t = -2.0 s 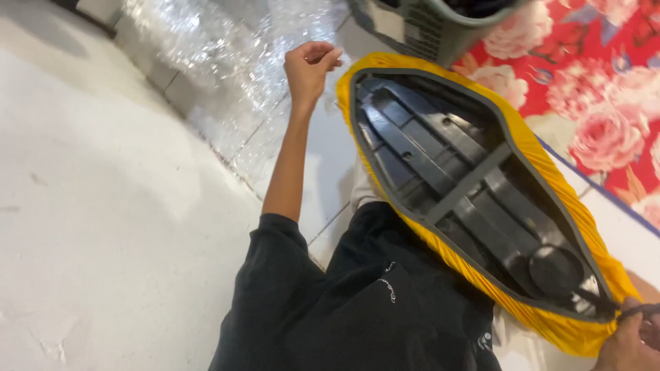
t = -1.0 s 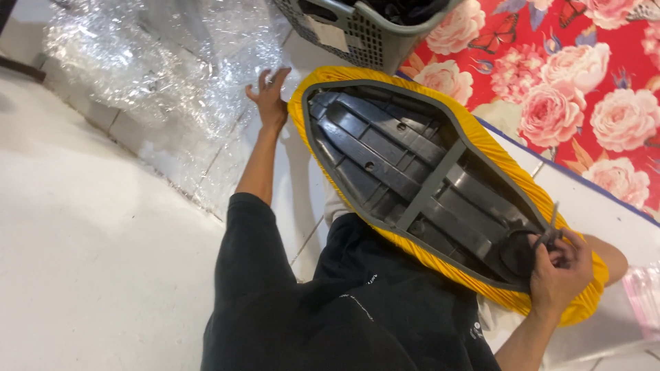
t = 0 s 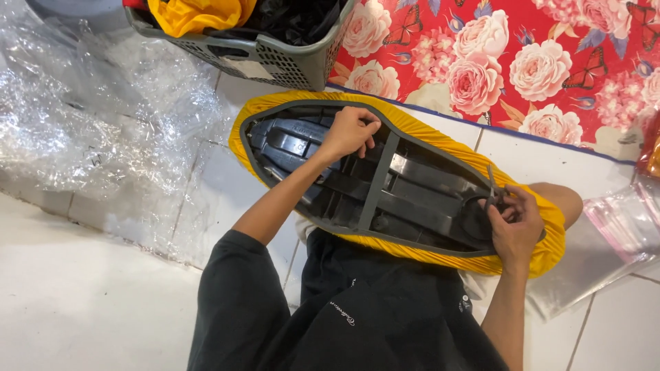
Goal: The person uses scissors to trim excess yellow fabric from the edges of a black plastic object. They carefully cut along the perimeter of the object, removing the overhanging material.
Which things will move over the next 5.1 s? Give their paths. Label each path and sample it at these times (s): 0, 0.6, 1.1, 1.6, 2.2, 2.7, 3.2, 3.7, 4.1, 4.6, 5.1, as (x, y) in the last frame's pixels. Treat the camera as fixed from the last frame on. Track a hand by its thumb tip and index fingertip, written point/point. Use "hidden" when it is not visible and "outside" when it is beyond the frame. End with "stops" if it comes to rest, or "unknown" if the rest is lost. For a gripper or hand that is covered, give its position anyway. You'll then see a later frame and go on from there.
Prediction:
black-handled scissors: (493, 195) (492, 191) (438, 135) (437, 132) (443, 147) (456, 139) (456, 139) (449, 142) (445, 142) (425, 152) (424, 153)
left hand: (381, 125)/(382, 128) (388, 129)/(388, 137) (395, 137)/(392, 126) (397, 128)/(395, 127) (393, 111)/(401, 114) (398, 132)/(393, 127) (399, 131)/(392, 129) (396, 123)/(398, 120) (399, 136)/(394, 133) (392, 130)/(388, 132) (389, 121)/(394, 131)
right hand: (488, 200)/(508, 187) (487, 196)/(507, 185) (424, 145)/(444, 125) (424, 139)/(441, 125) (432, 148)/(441, 137) (446, 142)/(449, 134) (446, 141)/(447, 132) (438, 142)/(448, 128) (435, 144)/(445, 132) (427, 168)/(433, 140) (426, 164)/(431, 141)

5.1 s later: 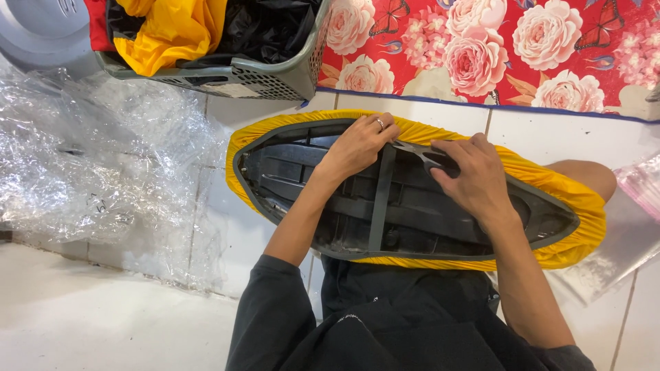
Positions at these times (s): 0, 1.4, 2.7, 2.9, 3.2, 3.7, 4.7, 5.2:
left hand: (385, 129)/(392, 139) (211, 110)/(220, 107) (376, 139)/(379, 134) (379, 137)/(382, 134) (385, 137)/(386, 136) (379, 139)/(384, 141) (344, 124)/(351, 128) (227, 171)/(230, 165)
right hand: (432, 168)/(435, 143) (429, 159)/(441, 145) (427, 158)/(441, 143) (424, 159)/(437, 142) (425, 159)/(439, 143) (425, 159)/(437, 143) (422, 174)/(428, 162) (421, 172)/(424, 159)

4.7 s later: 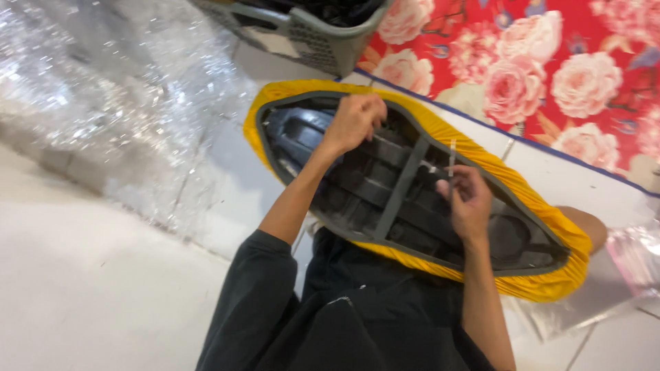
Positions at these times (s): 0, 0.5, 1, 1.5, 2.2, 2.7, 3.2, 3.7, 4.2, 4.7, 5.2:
black-handled scissors: (451, 173) (452, 169) (455, 170) (457, 173) (448, 181) (448, 180) (447, 177) (445, 177) (444, 179) (442, 163) (440, 162)
left hand: (381, 109)/(387, 116) (242, 123)/(247, 119) (223, 122)/(222, 91) (414, 129)/(429, 120) (422, 129)/(422, 131) (428, 126)/(431, 127) (419, 127)/(424, 134) (426, 133)/(424, 133) (431, 127)/(425, 124) (434, 122)/(427, 123) (429, 118)/(427, 123)
right hand: (440, 180)/(448, 170) (442, 177)/(448, 166) (443, 176)/(451, 164) (444, 177)/(453, 165) (436, 183)/(447, 170) (436, 181)/(449, 167) (435, 182)/(448, 169) (433, 185)/(447, 171) (432, 185)/(447, 170) (439, 179)/(449, 158) (436, 176)/(444, 155)

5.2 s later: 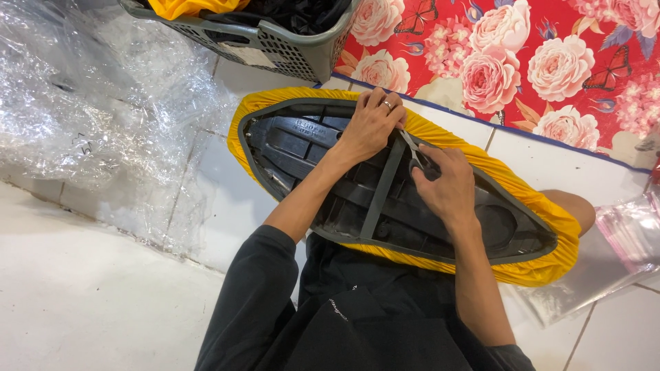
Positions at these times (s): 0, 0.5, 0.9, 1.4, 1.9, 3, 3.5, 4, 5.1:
black-handled scissors: (417, 156) (412, 157) (422, 158) (429, 156) (424, 156) (437, 157) stops
left hand: (401, 114)/(400, 118) (395, 114)/(401, 118) (388, 107)/(393, 112) (177, 108)/(187, 116) (225, 127)/(230, 126) (403, 147)/(396, 135) (401, 136)/(401, 133) (406, 141)/(400, 132) (402, 134)/(402, 135)
right hand: (415, 170)/(420, 149) (411, 169)/(418, 152) (415, 168)/(423, 152) (421, 163)/(430, 151) (417, 164)/(427, 151) (427, 163)/(441, 151) stops

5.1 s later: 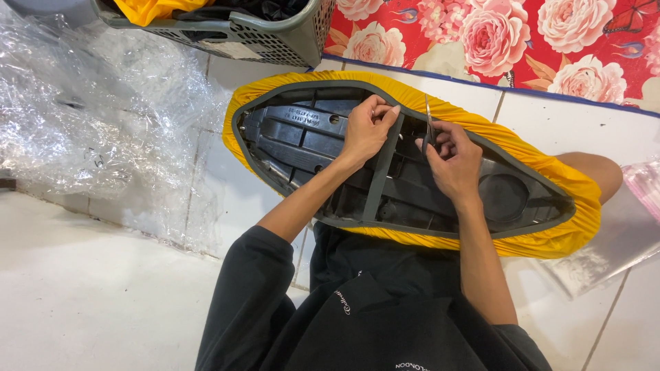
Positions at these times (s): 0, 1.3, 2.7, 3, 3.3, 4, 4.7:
black-handled scissors: (429, 130) (415, 140) (448, 131) (419, 122) (427, 107) (432, 90) (433, 88)
left hand: (395, 111)/(394, 112) (388, 109)/(393, 113) (395, 123)/(392, 111) (399, 117)/(393, 108) (399, 117)/(393, 111) (392, 99)/(392, 99) (398, 87)/(397, 102)
right hand: (419, 142)/(434, 125) (416, 150)/(419, 131) (434, 138)/(450, 122) (428, 128)/(422, 107) (420, 111)/(425, 98) (418, 100)/(427, 91) (418, 99)/(425, 88)

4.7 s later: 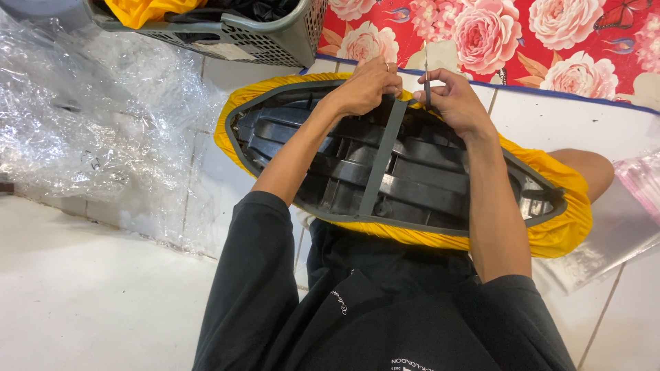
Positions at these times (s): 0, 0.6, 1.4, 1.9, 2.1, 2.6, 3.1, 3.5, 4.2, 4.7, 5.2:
black-handled scissors: (427, 86) (426, 85) (427, 87) (437, 87) (425, 104) (407, 102) (423, 101) (424, 124) (422, 115) (421, 115) (422, 123)
left hand: (393, 85)/(392, 100) (391, 103)/(399, 99) (397, 97)/(402, 98) stops
right hand: (413, 97)/(419, 86) (414, 95)/(419, 86) (413, 98)/(419, 87) (428, 102)/(431, 82) (412, 110)/(424, 93) (399, 104)/(409, 93) (407, 110)/(415, 92) (421, 139)/(431, 108) (435, 135)/(429, 116) (434, 131)/(428, 116) (438, 132)/(425, 124)

